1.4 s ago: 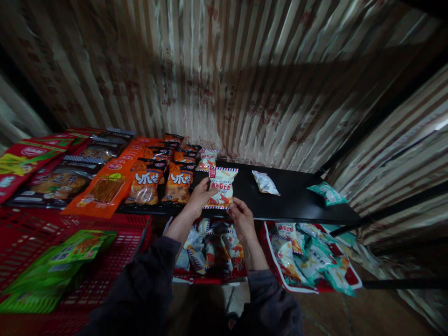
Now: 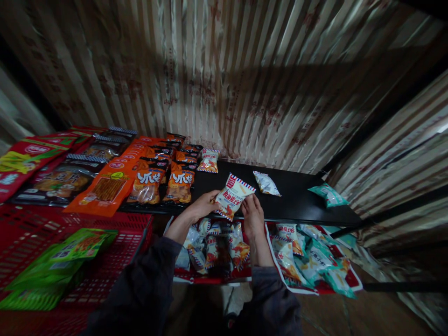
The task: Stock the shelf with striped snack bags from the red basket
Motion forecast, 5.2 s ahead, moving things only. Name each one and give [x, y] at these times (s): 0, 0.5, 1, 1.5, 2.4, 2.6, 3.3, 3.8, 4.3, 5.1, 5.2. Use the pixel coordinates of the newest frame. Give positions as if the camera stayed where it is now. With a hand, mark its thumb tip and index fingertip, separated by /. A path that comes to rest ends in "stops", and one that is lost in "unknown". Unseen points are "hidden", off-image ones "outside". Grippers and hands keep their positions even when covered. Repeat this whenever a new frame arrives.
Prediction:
white snack bag with striped edges: [233, 197] [238, 204] [233, 210] [229, 211] [214, 238] [213, 237] [208, 245] [204, 246] [203, 248] [210, 248] [211, 250]
left hand: [223, 209]/[228, 196] [228, 213]/[230, 202] [229, 217]/[231, 207] [231, 213]/[231, 208] [218, 234]/[218, 227] [216, 234]/[216, 227] [215, 238]/[211, 241] [209, 245]/[208, 240] [209, 243]/[205, 242] [207, 237]/[206, 237] [206, 236]/[205, 237]
right hand: [249, 195]/[250, 193] [252, 195]/[252, 196] [246, 197]/[246, 198] [243, 198]/[242, 198] [230, 212]/[229, 210] [227, 212]/[226, 209] [218, 222]/[218, 224] [215, 229]/[212, 224] [217, 229]/[212, 228] [213, 230]/[209, 230] [213, 228]/[208, 230]

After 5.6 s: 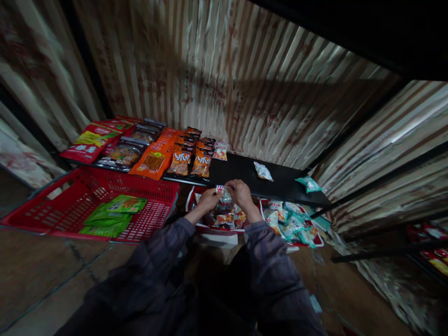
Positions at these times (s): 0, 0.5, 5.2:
white snack bag with striped edges: [224, 203] [219, 209] [217, 211]
left hand: [222, 192]/[222, 196] [220, 198]/[217, 204] [221, 206]/[218, 204]
right hand: [227, 188]/[224, 189] [221, 197]/[218, 198] [226, 205]/[227, 207]

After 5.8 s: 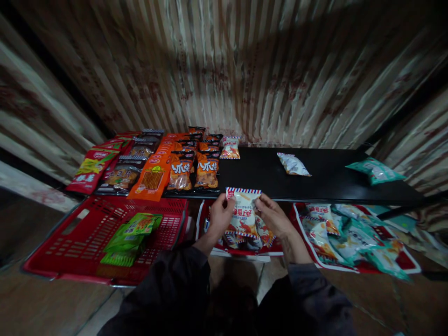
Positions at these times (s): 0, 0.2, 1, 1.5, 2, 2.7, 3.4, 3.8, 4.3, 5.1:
white snack bag with striped edges: [242, 212] [246, 195] [242, 187] [242, 190] [249, 188] [242, 182] [246, 175] [242, 172] [246, 170] [247, 167]
left hand: [233, 199]/[232, 202] [238, 179]/[237, 186] [238, 177]/[236, 180] [236, 175]/[234, 177] [244, 182]/[243, 182] [240, 177]/[237, 179] [241, 181]/[240, 179] [238, 179]/[236, 176] [242, 184]/[239, 174] [241, 186]/[239, 174]
right hand: [254, 201]/[250, 198] [253, 184]/[251, 180] [248, 190]/[249, 179] [256, 184]/[252, 182] [263, 177]/[263, 179] [256, 180]/[253, 176] [253, 183]/[254, 177] [250, 185]/[253, 178] [252, 184]/[255, 177] [255, 182]/[257, 175]

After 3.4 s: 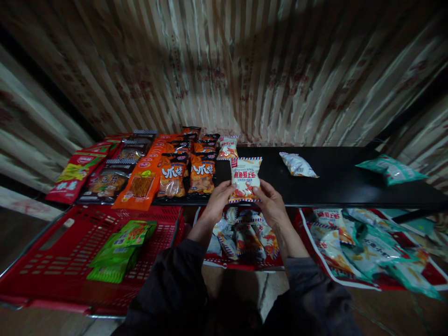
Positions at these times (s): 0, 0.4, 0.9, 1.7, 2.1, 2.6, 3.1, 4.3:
white snack bag with striped edges: [245, 179] [240, 175] [245, 173] [247, 170] [243, 167] [232, 177] [235, 181] [230, 180]
left hand: [240, 185]/[239, 183] [236, 184]/[234, 180] [241, 190]/[237, 178] [240, 191]/[238, 178] [243, 183]/[238, 169] [233, 180]/[230, 173] [236, 182]/[233, 176] [225, 177]/[226, 176]
right hand: [253, 188]/[254, 180] [250, 190]/[253, 182] [252, 189]/[256, 181] [255, 187]/[258, 178] [259, 195]/[250, 182] [252, 198]/[251, 182] [245, 196]/[248, 179] [231, 206]/[237, 184]

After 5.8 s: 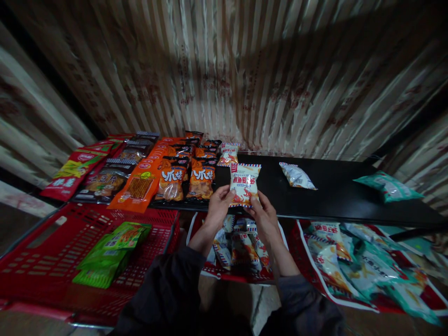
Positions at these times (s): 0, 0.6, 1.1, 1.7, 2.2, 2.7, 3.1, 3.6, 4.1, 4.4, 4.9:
white snack bag with striped edges: [244, 184] [245, 180] [242, 167] [233, 160] [229, 160] stops
left hand: [237, 191]/[234, 187] [235, 193]/[232, 185] [233, 183]/[227, 172] [232, 185]/[231, 167] [230, 186]/[228, 169] [229, 186]/[228, 172] [230, 188]/[230, 173] [230, 187]/[229, 173] [230, 187]/[230, 173] [230, 187]/[230, 173] [233, 189]/[241, 180]
right hand: [253, 197]/[253, 190] [249, 196]/[254, 188] [248, 181]/[254, 177] [239, 172]/[245, 169] [235, 173]/[239, 169] [234, 173]/[237, 169] [234, 174]/[236, 170] [236, 168]/[242, 163] [232, 159]/[236, 156] [232, 160]/[237, 157] [239, 174]/[241, 166]

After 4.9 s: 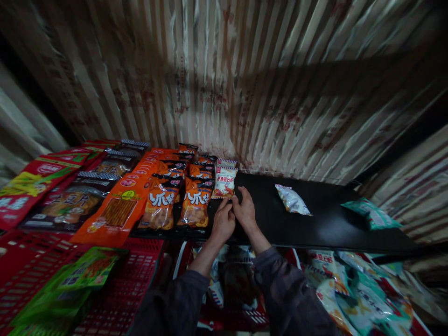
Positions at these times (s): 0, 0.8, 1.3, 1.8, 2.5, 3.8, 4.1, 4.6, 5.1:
white snack bag with striped edges: [293, 201] [246, 219] [233, 217] [241, 223] [233, 203] [231, 206] [231, 207] [245, 199] [244, 198]
left hand: [231, 214]/[239, 204] [234, 204]/[237, 204] [233, 211]/[223, 193] [237, 204]/[236, 206] [218, 188]/[214, 197] [229, 190]/[220, 188] [230, 191]/[220, 188] [246, 204]/[241, 193] [247, 208]/[241, 194]
right hand: [236, 196]/[238, 187] [249, 229]/[251, 211] [243, 216]/[240, 212] [251, 212]/[247, 208] [244, 225]/[246, 224] [255, 225]/[253, 225] [251, 225]/[251, 230] [260, 219]/[260, 225] [259, 217]/[257, 214]

